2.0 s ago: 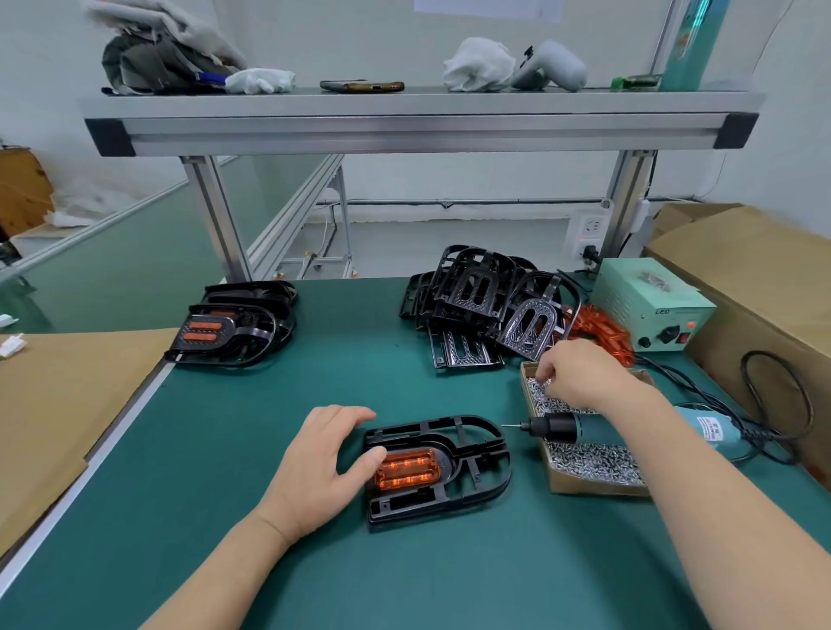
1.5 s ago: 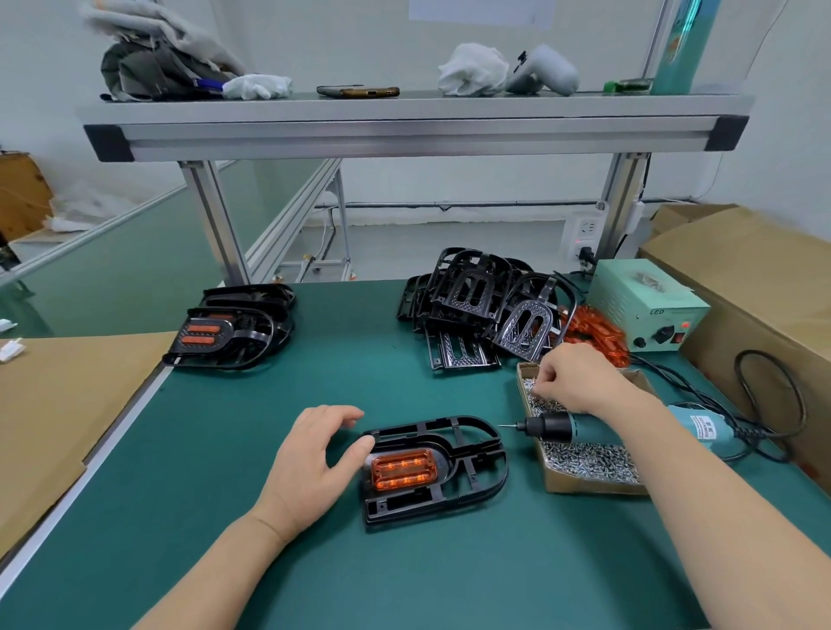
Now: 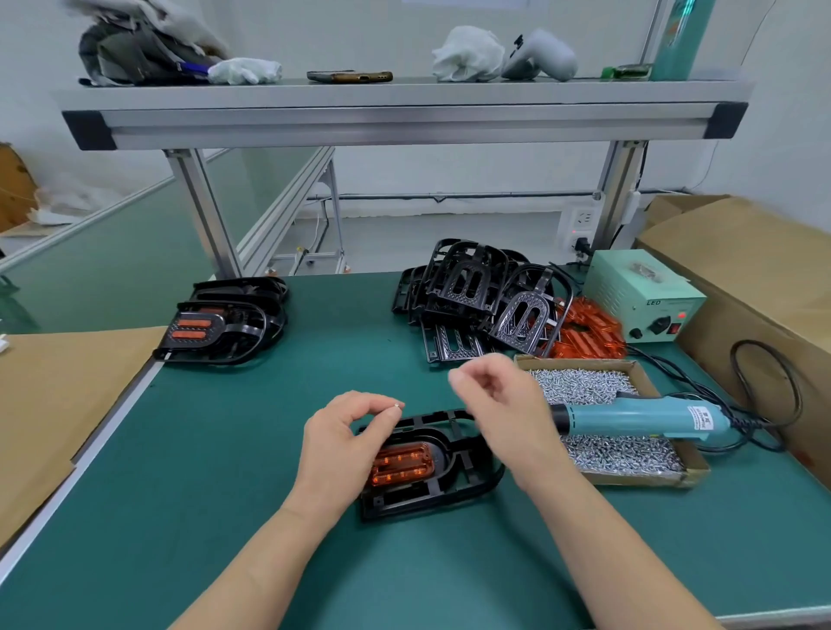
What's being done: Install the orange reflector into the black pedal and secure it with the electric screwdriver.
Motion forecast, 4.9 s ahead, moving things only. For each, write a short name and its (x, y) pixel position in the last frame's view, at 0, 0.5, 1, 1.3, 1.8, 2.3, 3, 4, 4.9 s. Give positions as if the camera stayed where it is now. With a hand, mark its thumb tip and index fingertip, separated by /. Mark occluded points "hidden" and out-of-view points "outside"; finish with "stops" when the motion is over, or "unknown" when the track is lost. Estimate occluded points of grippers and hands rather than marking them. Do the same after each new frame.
teal electric screwdriver: (623, 417) (623, 417) (619, 415) (614, 380) (558, 334) (542, 327) (537, 332) (531, 332) (487, 334)
small silver screw: (400, 407) (364, 412) (372, 422) (376, 425) (420, 436) (419, 435) (417, 436) hidden hidden
left hand: (395, 411)/(404, 412) (359, 417)/(369, 416) (370, 425)/(376, 425) (375, 428)/(380, 427) (419, 440)/(422, 440) (418, 438)/(419, 443) (414, 443)/(417, 441) (424, 454)/(417, 433) (418, 485)/(417, 460)
right hand: (451, 374)/(454, 382) (607, 446)/(598, 432) (617, 394)/(598, 393) (607, 353)/(595, 364) (545, 285)/(533, 292) (501, 294)/(514, 312) (497, 298)/(511, 318) (492, 305)/(504, 322) (443, 315)/(455, 330)

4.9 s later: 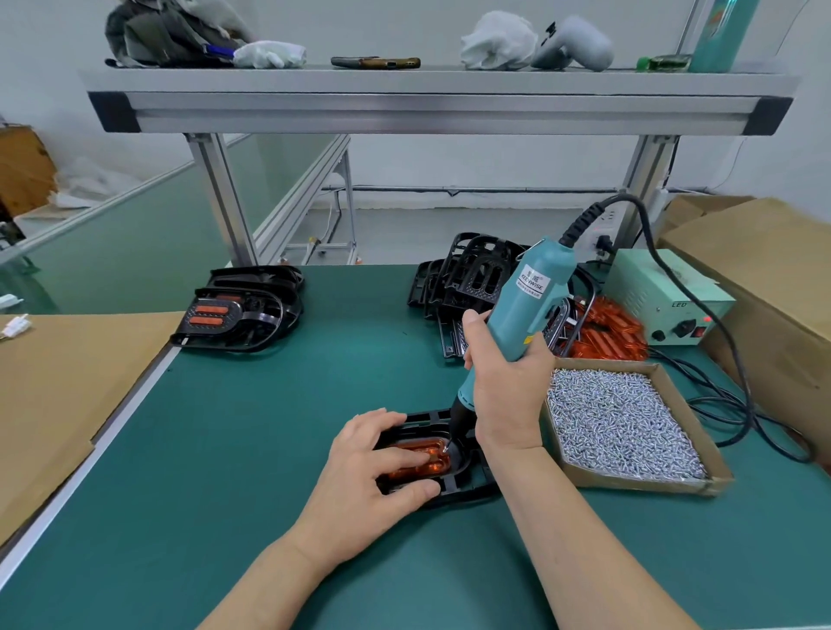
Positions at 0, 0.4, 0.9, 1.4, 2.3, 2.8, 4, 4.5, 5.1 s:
teal electric screwdriver: (513, 331) (495, 328) (504, 329) (559, 314) (611, 373) (614, 379) stops
small silver screw: hidden hidden hidden hidden hidden hidden (438, 425) (402, 445) (404, 453)
left hand: (434, 481)/(433, 456) (433, 483)/(432, 455) (440, 492)/(433, 457) (436, 494)/(432, 461) (438, 492)/(433, 459) (432, 485)/(433, 457) (406, 449)/(401, 427) (396, 443)/(397, 439) (397, 448)/(395, 458)
right hand: (466, 310)/(479, 326) (452, 313)/(467, 328) (462, 318)/(476, 336) (531, 279)/(534, 300) (605, 358)/(607, 359) (583, 408)/(581, 404) (439, 424)/(445, 432) (398, 441)/(411, 452) (597, 395)/(588, 391)

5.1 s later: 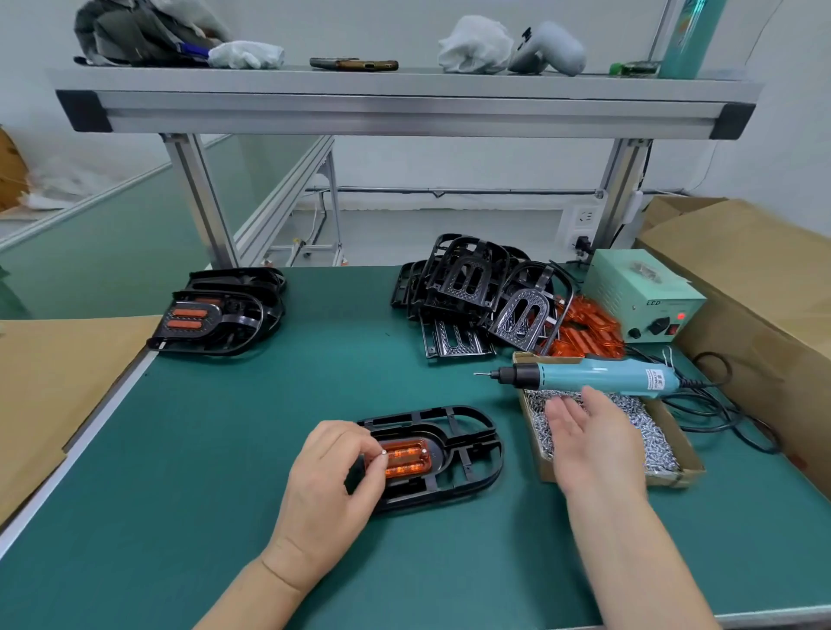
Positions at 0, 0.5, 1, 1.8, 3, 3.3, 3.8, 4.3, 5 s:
teal electric screwdriver: (591, 377) (587, 366) (526, 350) (487, 346) (486, 347) (482, 347) (475, 343) (459, 336) (469, 345)
right hand: (575, 392)/(567, 388) (584, 336)/(575, 348) (504, 311)/(508, 315) (449, 314)/(465, 328) (446, 317)/(460, 334) (443, 316)/(456, 335) (435, 316)/(450, 328) (410, 315)/(424, 324) (432, 317)/(443, 329)

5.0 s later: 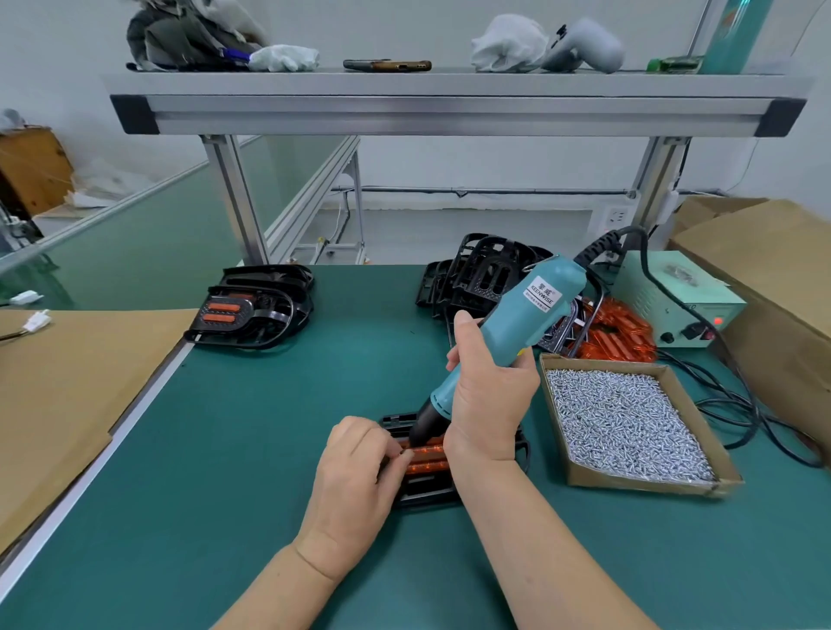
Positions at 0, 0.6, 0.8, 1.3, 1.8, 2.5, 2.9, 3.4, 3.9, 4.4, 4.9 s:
teal electric screwdriver: (500, 344) (476, 332) (466, 328) (442, 328) (437, 329) (427, 334) (450, 336) (591, 344) (630, 364) (626, 370) (629, 376)
left hand: (407, 444)/(390, 457) (427, 517)/(369, 375) (427, 514)/(366, 374) (428, 510)/(368, 375) (427, 510)/(369, 375) (424, 509)/(367, 374) (425, 509)/(371, 376) (425, 511)/(368, 378) (427, 511)/(372, 378) (425, 513)/(372, 378) (420, 503)/(366, 375)
right hand: (461, 316)/(472, 328) (436, 305)/(449, 322) (423, 305)/(435, 320) (400, 310)/(412, 324) (393, 314)/(405, 328) (383, 319)/(402, 342) (405, 313)/(417, 331) (603, 301)/(586, 318) (640, 349)/(629, 350) (628, 358)/(637, 361) (593, 377)/(606, 393)

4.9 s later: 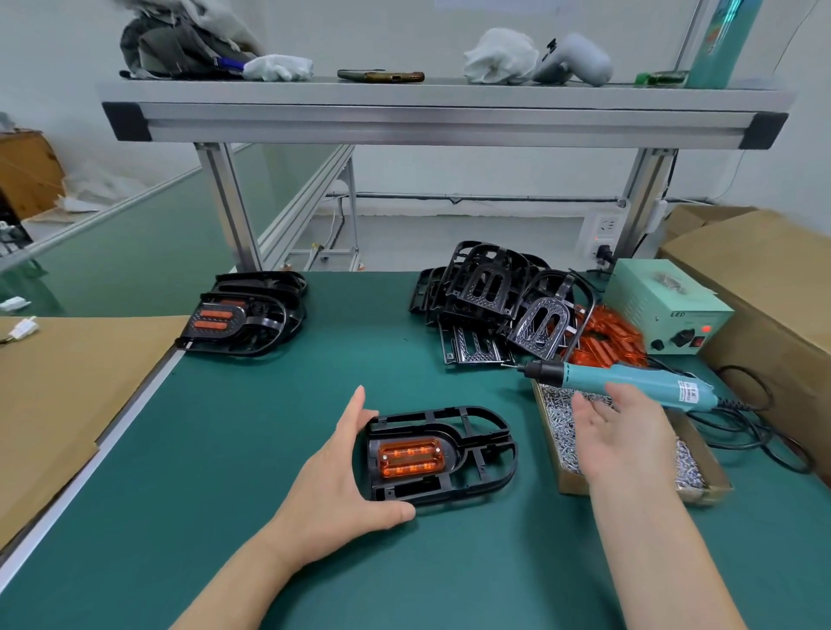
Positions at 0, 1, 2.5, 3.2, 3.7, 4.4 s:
black pedal with orange reflector: (439, 456) (379, 378) (281, 346) (225, 346) (226, 347) (220, 356)
left hand: (413, 512)/(358, 383) (348, 421)/(361, 414) (228, 380)/(246, 386) (155, 351)/(173, 353) (154, 354)/(162, 367) (249, 394)/(216, 368)
right hand: (585, 385)/(597, 401) (385, 399)/(381, 388) (390, 406)/(385, 391) stops

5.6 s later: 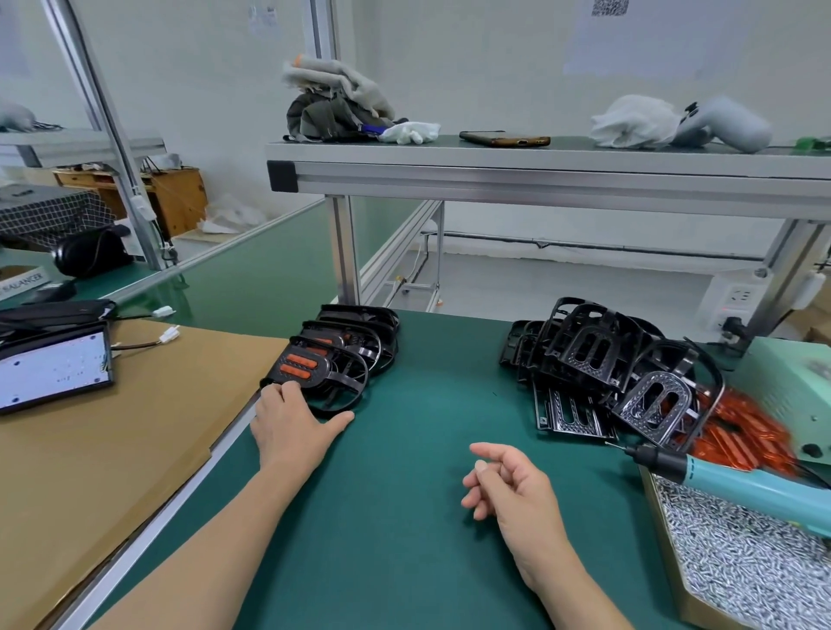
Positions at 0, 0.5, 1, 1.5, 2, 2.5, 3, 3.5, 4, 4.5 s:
black pedal without reflector: (591, 347) (591, 347) (591, 347) (590, 346) (586, 347) (558, 349) (472, 420) (465, 434) (439, 437) (501, 518)
left hand: (351, 408)/(301, 395) (411, 443)/(367, 406) (467, 478)/(434, 467) (464, 476)/(438, 468) (462, 474)/(437, 469) (461, 467)/(438, 413) (442, 463)/(442, 415) (435, 446)/(430, 430) (390, 421)/(402, 421) (438, 456)/(450, 436)
right hand: (480, 469)/(469, 454) (481, 469)/(471, 453) (493, 452)/(485, 438) (603, 390)/(620, 366) (612, 387)/(616, 378) (566, 402)/(574, 399) (501, 489)/(473, 494) (532, 430)/(512, 382) (493, 408)/(479, 387) (554, 455)/(531, 451)

